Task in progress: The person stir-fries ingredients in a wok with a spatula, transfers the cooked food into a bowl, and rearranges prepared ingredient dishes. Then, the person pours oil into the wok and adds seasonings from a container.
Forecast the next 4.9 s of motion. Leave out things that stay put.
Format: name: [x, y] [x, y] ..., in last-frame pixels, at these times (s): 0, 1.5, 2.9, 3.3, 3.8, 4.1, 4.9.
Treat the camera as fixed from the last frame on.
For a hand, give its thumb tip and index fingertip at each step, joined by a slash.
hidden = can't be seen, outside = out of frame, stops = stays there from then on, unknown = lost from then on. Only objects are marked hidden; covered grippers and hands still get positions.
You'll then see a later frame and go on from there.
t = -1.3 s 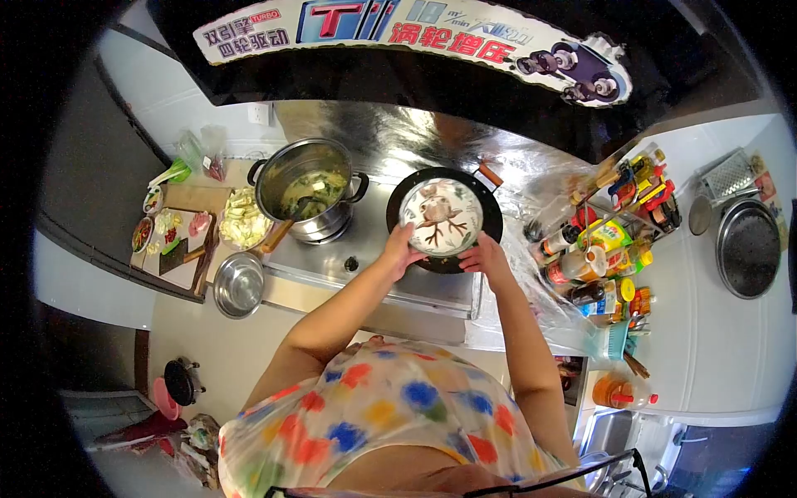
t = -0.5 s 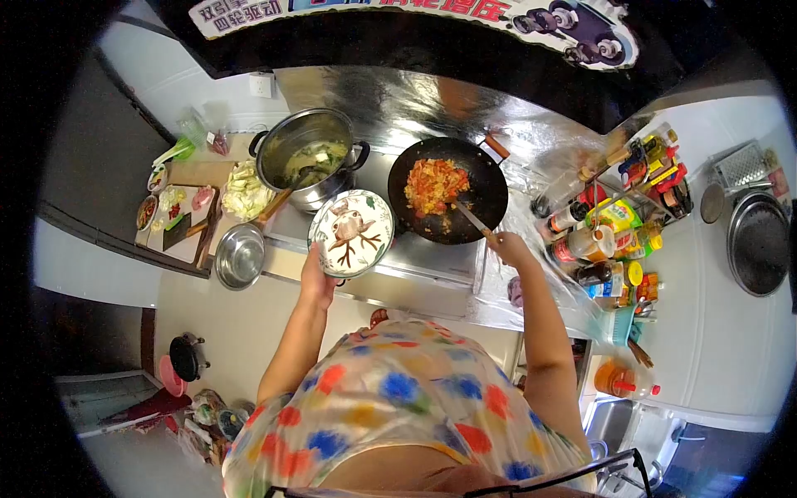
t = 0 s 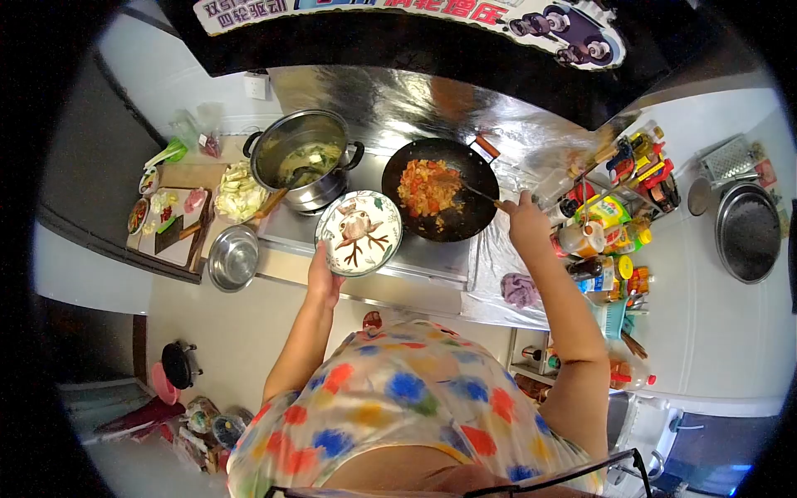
white patterned bowl: [359, 233] [386, 198] [373, 213] [364, 215] [369, 210] [387, 195] [407, 181]
slotted metal spatula with wooden handle: [476, 193] [471, 210] [494, 206] [458, 203] [465, 214] [475, 205] [469, 201]
left hand: [319, 241]/[337, 236] [368, 193]/[364, 197] [336, 220]/[353, 216] [327, 225]/[343, 220] [336, 216]/[349, 216] [365, 196]/[367, 199] [376, 181]/[388, 188]
right hand: [518, 217]/[508, 207] [495, 251]/[497, 238] [515, 214]/[521, 214] [482, 226]/[481, 219] [489, 247]/[488, 238] [506, 250]/[505, 237] [514, 254]/[511, 238]

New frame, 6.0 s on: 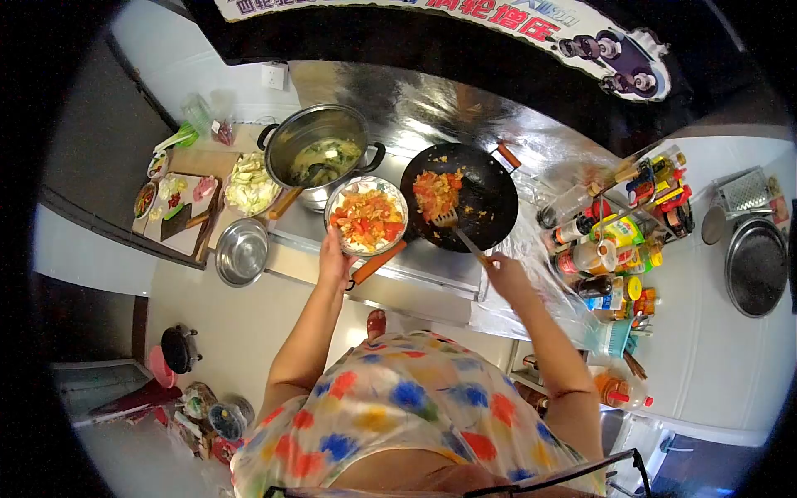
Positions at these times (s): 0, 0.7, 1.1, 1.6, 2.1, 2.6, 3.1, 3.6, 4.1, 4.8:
white patterned bowl: [366, 215] [382, 210] [406, 199] [437, 195] [433, 194] [383, 217] [372, 218] [383, 218] [392, 216] [385, 219]
slotted metal spatula with wooden handle: [466, 240] [470, 224] [491, 220] [495, 236] [515, 210] [511, 238] [475, 192] [501, 191] [508, 233] [468, 216]
left hand: [330, 226]/[346, 223] [347, 215]/[358, 217] [379, 198]/[385, 204] [407, 190]/[417, 197] [398, 192]/[410, 196] [345, 224]/[361, 218] [332, 228]/[349, 223] [344, 224]/[360, 220] [353, 223]/[371, 220] [347, 224]/[362, 221]
right hand: [485, 260]/[491, 261] [481, 261]/[486, 252] [513, 273]/[516, 261] [521, 288]/[524, 273] [542, 275]/[551, 257] [546, 241]/[554, 237] [506, 200]/[507, 208] [530, 208]/[526, 202] [542, 244]/[546, 241] [486, 251]/[490, 241]

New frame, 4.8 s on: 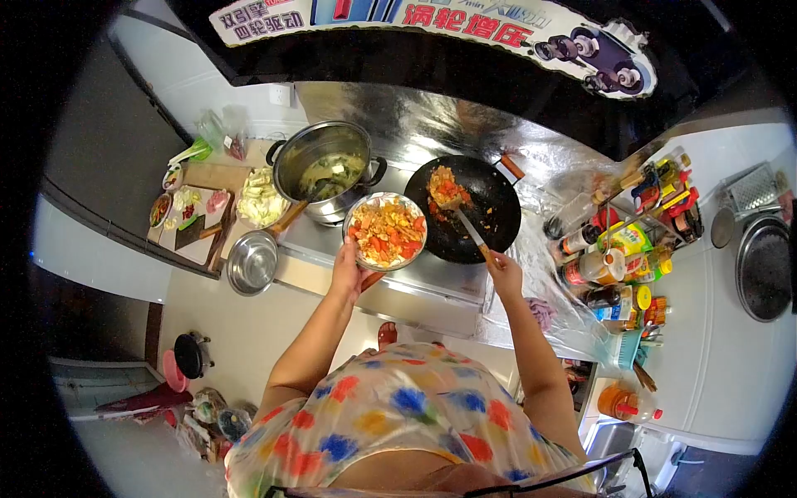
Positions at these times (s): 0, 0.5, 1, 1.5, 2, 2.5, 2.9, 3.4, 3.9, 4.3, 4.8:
white patterned bowl: [385, 232] [391, 223] [432, 205] [440, 204] [409, 217] [379, 231] [382, 231] [385, 231] [388, 231] [386, 228] [415, 214]
slotted metal spatula with wooden handle: [470, 228] [487, 234] [503, 240] [499, 219] [520, 238] [460, 219] [516, 241] [491, 199] [475, 237] [467, 222] [489, 235]
left hand: [348, 236]/[364, 234] [360, 225]/[371, 230] [401, 204]/[412, 210] [406, 201]/[420, 209] [370, 221]/[389, 222] [341, 239]/[358, 233] [345, 238]/[362, 234] [347, 238]/[366, 235] [350, 237]/[368, 235] [349, 232]/[366, 232] [384, 212]/[395, 217]
right hand: [488, 263]/[492, 252] [512, 279]/[517, 266] [544, 284]/[543, 266] [552, 276]/[543, 257] [554, 258]/[561, 251] [473, 233]/[487, 236] [536, 242]/[547, 243] [522, 227]/[517, 221] [496, 260]/[501, 257] [484, 259]/[489, 250] [526, 287]/[529, 270]

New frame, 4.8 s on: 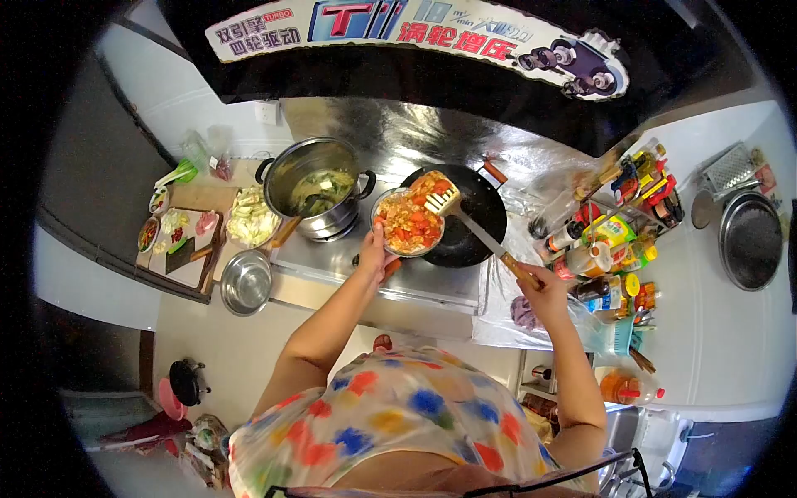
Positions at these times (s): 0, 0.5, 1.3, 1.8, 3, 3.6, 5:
white patterned bowl: [407, 223] [427, 216] [382, 241] [387, 232] [391, 234] [377, 240] [389, 230]
slotted metal spatula with wooden handle: [482, 235] [495, 230] [471, 245] [462, 219] [488, 225] [461, 230] [467, 214]
left hand: [378, 223]/[388, 227] [396, 217]/[408, 221] [346, 249]/[361, 246] [353, 237]/[366, 239] [360, 241]/[376, 241] [343, 250]/[358, 246] [360, 234]/[370, 237]
right hand: [520, 281]/[522, 265] [546, 287]/[542, 271] [494, 264]/[497, 267] [486, 258]/[488, 248] [519, 258]/[519, 250] [487, 248]/[491, 246] [500, 260]/[501, 251]

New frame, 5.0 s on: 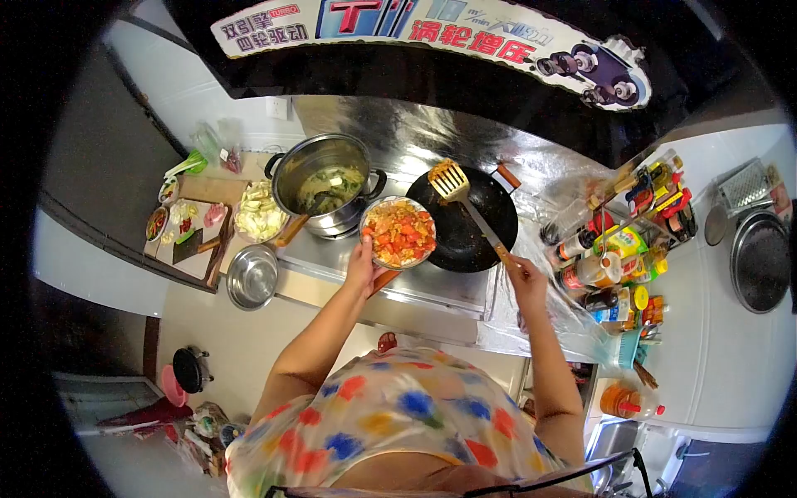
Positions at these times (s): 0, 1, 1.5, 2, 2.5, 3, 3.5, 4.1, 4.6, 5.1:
white patterned bowl: [397, 233] [413, 221] [388, 232] [386, 230] [411, 223] [419, 219] [393, 231] [381, 237] [406, 228] [454, 223]
slotted metal spatula with wooden handle: [478, 220] [499, 233] [488, 258] [463, 222] [475, 231] [469, 238] [501, 257] [470, 233] [487, 222] [520, 251]
left hand: [368, 235]/[378, 239] [382, 224]/[392, 227] [355, 236]/[370, 239] [352, 232]/[365, 236] [380, 218]/[389, 225] [387, 215]/[399, 224] [360, 227]/[374, 231] [346, 235]/[361, 241] [374, 225]/[386, 231] [422, 219]/[431, 224]
right hand: [509, 269]/[511, 259] [530, 282]/[535, 271] [514, 277]/[518, 276] [475, 261]/[481, 254] [509, 298]/[508, 280] [511, 314]/[502, 293] [520, 298]/[527, 286] [483, 265]/[491, 259] [517, 286]/[519, 271] [563, 319]/[560, 304]

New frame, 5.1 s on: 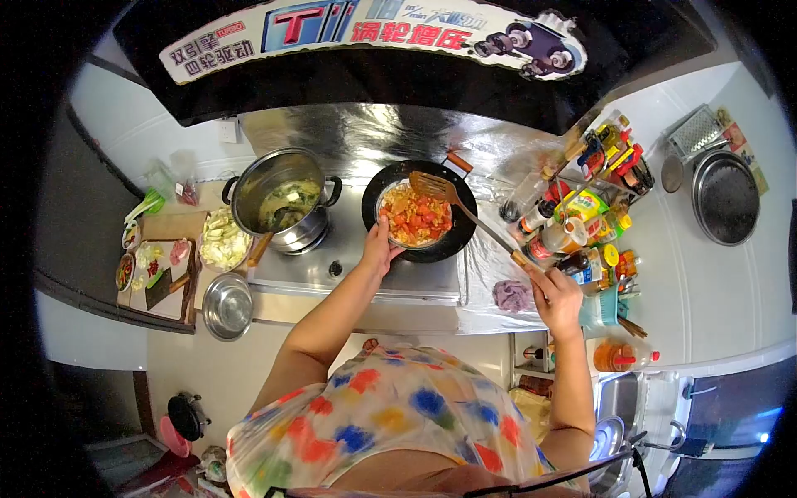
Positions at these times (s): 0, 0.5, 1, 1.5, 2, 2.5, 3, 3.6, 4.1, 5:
white patterned bowl: [415, 214] [418, 214] [400, 221] [410, 230] [414, 248] [336, 291] [191, 334] [156, 264] [151, 227] [156, 222]
slotted metal spatula with wooden handle: [483, 228] [492, 227] [481, 221] [454, 242] [447, 239] [447, 239] [447, 239] [447, 239] [447, 239] hidden
left hand: [383, 216]/[393, 220] [387, 217]/[398, 220] [365, 225]/[378, 227] [376, 236]/[390, 233] [372, 257]/[389, 254] [283, 297]/[310, 287] [165, 336]/[183, 327] [135, 272]/[151, 270] [124, 258]/[131, 256] [115, 261]/[120, 260]
right hand: [538, 283]/[532, 269] [545, 276]/[539, 264] [511, 266]/[515, 250] [475, 264]/[476, 254] [478, 256]/[478, 250] [381, 312]/[380, 300] [211, 338]/[214, 341] [172, 264]/[173, 265] [160, 231]/[162, 231] [162, 223]/[165, 224]

